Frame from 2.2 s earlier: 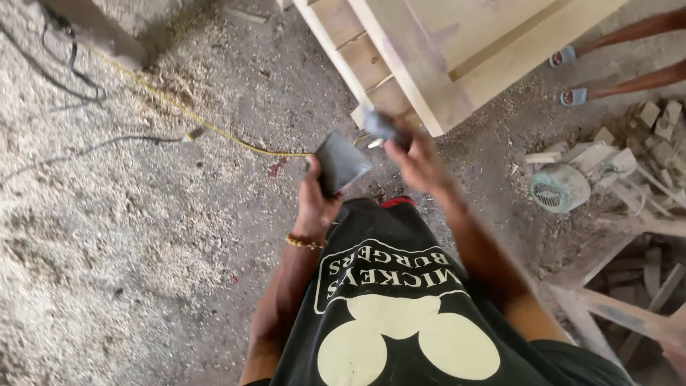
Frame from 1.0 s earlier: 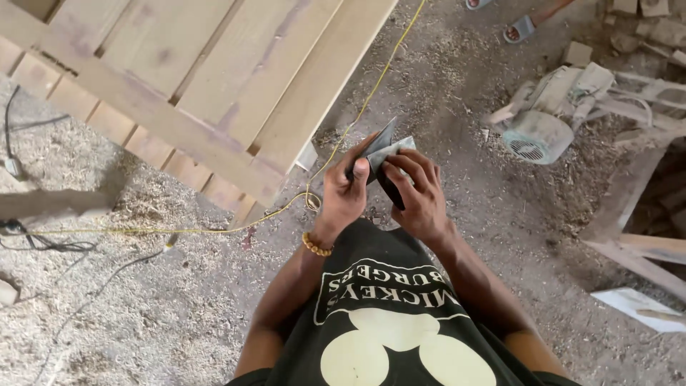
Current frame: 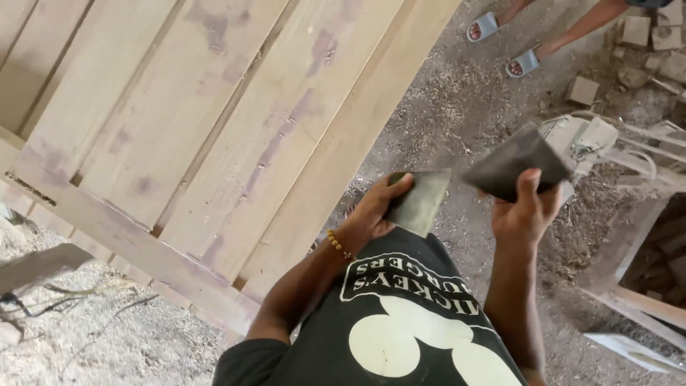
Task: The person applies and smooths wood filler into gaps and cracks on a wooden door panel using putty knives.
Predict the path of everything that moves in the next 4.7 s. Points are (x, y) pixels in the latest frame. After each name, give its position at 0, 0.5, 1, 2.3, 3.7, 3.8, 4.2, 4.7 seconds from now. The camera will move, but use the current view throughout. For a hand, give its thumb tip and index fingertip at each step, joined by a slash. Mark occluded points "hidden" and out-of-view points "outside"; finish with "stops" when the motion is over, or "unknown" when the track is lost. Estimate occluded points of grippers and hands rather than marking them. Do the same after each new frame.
wide dark steel putty knife: (418, 199) (437, 108) (286, 185) (287, 199) (271, 171) (275, 172) (285, 165) (329, 158)
steel putty knife with black grip: (517, 165) (504, 82) (377, 114) (339, 107) (330, 110) (326, 116) (338, 122) (340, 78)
left hand: (412, 175)/(422, 179) (422, 94)/(421, 94) (278, 200)/(275, 197) (272, 214)/(278, 198) (253, 183)/(246, 169) (256, 184)/(255, 170) (273, 168)/(286, 164) (312, 146)/(324, 148)
right hand: (515, 167)/(524, 148) (503, 94)/(511, 84) (397, 113)/(364, 120) (357, 115)/(332, 124) (350, 105)/(333, 109) (344, 115)/(331, 112) (350, 126)/(325, 119) (344, 88)/(341, 70)

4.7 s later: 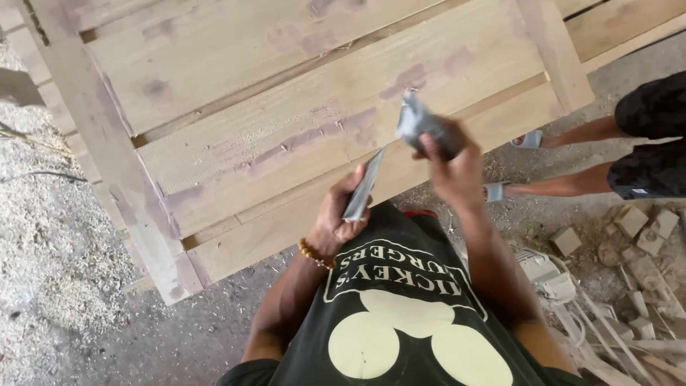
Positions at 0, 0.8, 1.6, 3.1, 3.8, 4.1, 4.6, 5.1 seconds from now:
wide dark steel putty knife: (363, 187) (378, 137) (387, 114) (374, 126) (392, 176) (390, 185) (382, 174) (370, 169)
steel putty knife with black grip: (426, 128) (429, 154) (410, 160) (442, 166) (453, 138) (454, 142) (452, 168) (421, 183)
left hand: (356, 166)/(365, 175) (350, 126)/(363, 125) (364, 135)/(369, 143) (361, 114)/(375, 121) (388, 154)/(397, 164) (382, 154)/(391, 157) (375, 147)/(381, 145) (370, 155)/(369, 149)
right hand: (425, 140)/(430, 121) (422, 161)/(426, 135) (406, 184)/(413, 155) (433, 188)/(444, 167) (446, 148)/(454, 129) (470, 138)/(469, 120) (451, 183)/(457, 176) (423, 221)/(397, 192)

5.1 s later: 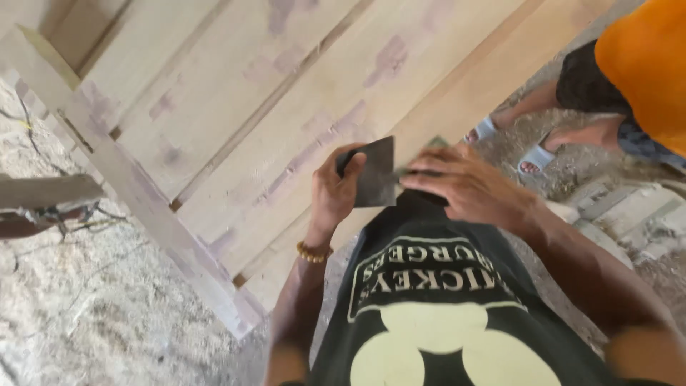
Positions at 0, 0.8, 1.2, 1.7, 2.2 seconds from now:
wide dark steel putty knife: (369, 172) (325, 207) (328, 207) (374, 149) (544, 97)
steel putty knife with black grip: (427, 168) (434, 14) (433, 52) (482, 54) (588, 96)
left hand: (362, 159)/(362, 152) (307, 196)/(309, 189) (309, 196)/(311, 189) (340, 139)/(358, 133) (528, 60)/(548, 67)
right hand: (443, 206)/(403, 186) (442, 22)/(423, 9) (442, 72)/(425, 55) (490, 59)/(491, 48) (610, 74)/(599, 67)

